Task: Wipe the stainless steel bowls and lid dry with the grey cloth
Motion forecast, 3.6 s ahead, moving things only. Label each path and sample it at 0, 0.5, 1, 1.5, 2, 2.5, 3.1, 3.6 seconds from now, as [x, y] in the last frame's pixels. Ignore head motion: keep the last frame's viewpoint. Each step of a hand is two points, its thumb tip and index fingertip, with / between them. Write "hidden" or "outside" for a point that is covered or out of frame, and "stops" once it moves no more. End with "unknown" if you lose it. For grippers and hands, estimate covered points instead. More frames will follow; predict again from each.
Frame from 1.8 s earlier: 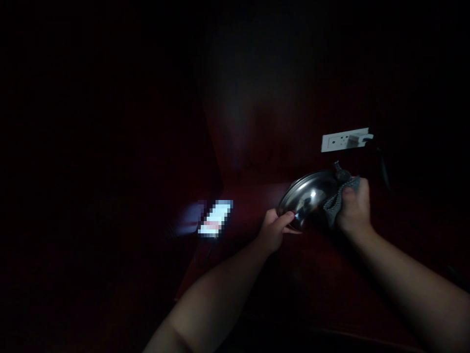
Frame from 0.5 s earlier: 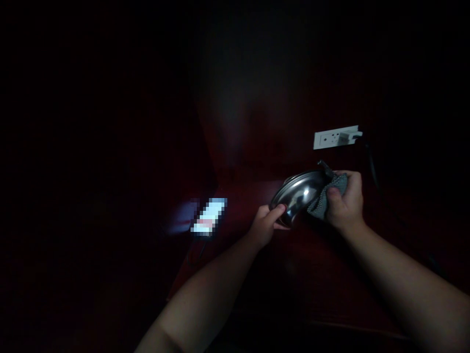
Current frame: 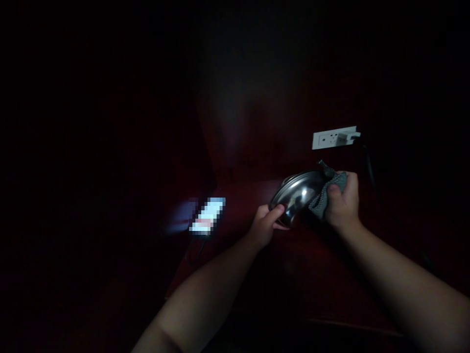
left hand: [284, 205]/[289, 212] [284, 206]/[288, 209] [287, 205]/[285, 206] [285, 208]/[284, 209] [282, 207]/[285, 210] [282, 204]/[285, 208] [280, 200]/[277, 196] [285, 212]/[283, 212]

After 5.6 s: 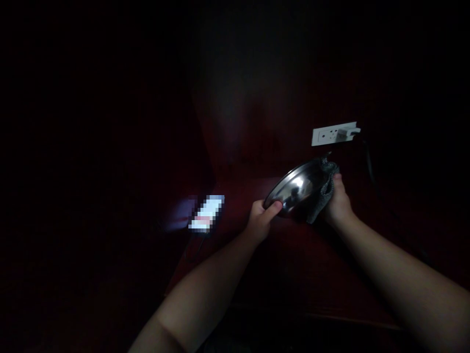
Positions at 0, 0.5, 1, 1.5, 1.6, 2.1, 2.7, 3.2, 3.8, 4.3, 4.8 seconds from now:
grey cloth: hidden [323, 196] [327, 188] [325, 193] [324, 194] [328, 189] [333, 192] [335, 191] stops
left hand: [280, 202]/[284, 204] [269, 198]/[271, 198] [282, 208]/[275, 208] [271, 199]/[278, 201] [272, 199]/[279, 203] [270, 199]/[279, 204] [268, 197]/[272, 200] [269, 198]/[272, 203] stops

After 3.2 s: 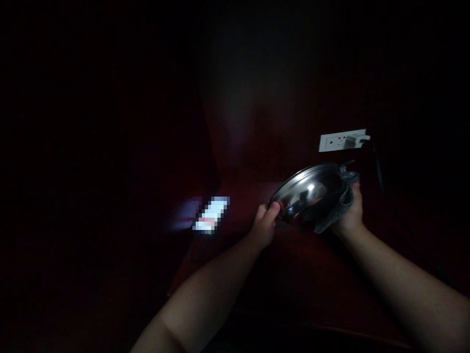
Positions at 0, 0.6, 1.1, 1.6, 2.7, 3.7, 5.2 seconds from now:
large stainless steel bowl: [308, 196] [309, 195] [310, 194] [310, 193] [310, 197] [304, 194] [309, 210]
left hand: [275, 203]/[278, 207] [275, 202]/[277, 209] [276, 202]/[278, 208] [277, 201]/[278, 207] [279, 203]/[282, 209] [278, 201]/[275, 199] [277, 204]/[274, 218]

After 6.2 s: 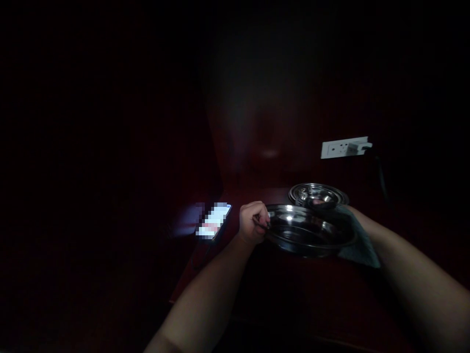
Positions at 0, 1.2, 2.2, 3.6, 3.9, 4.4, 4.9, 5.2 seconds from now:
large stainless steel bowl: [306, 229] [295, 211] [299, 213] [306, 220] [301, 209] stops
grey cloth: [360, 246] [323, 219] [322, 208] stops
left hand: [258, 231]/[261, 227] [276, 211]/[270, 185] [289, 222]/[267, 187] [291, 226]/[282, 189] [295, 228]/[273, 187] [295, 230]/[276, 188] [290, 228]/[279, 186] [290, 228]/[278, 190]
right hand: [312, 200]/[311, 210] [315, 199]/[312, 200] [317, 193]/[324, 199] [318, 194]/[329, 200] [323, 190]/[332, 198] [322, 192]/[331, 198] [319, 195]/[329, 200] [319, 194]/[329, 199]

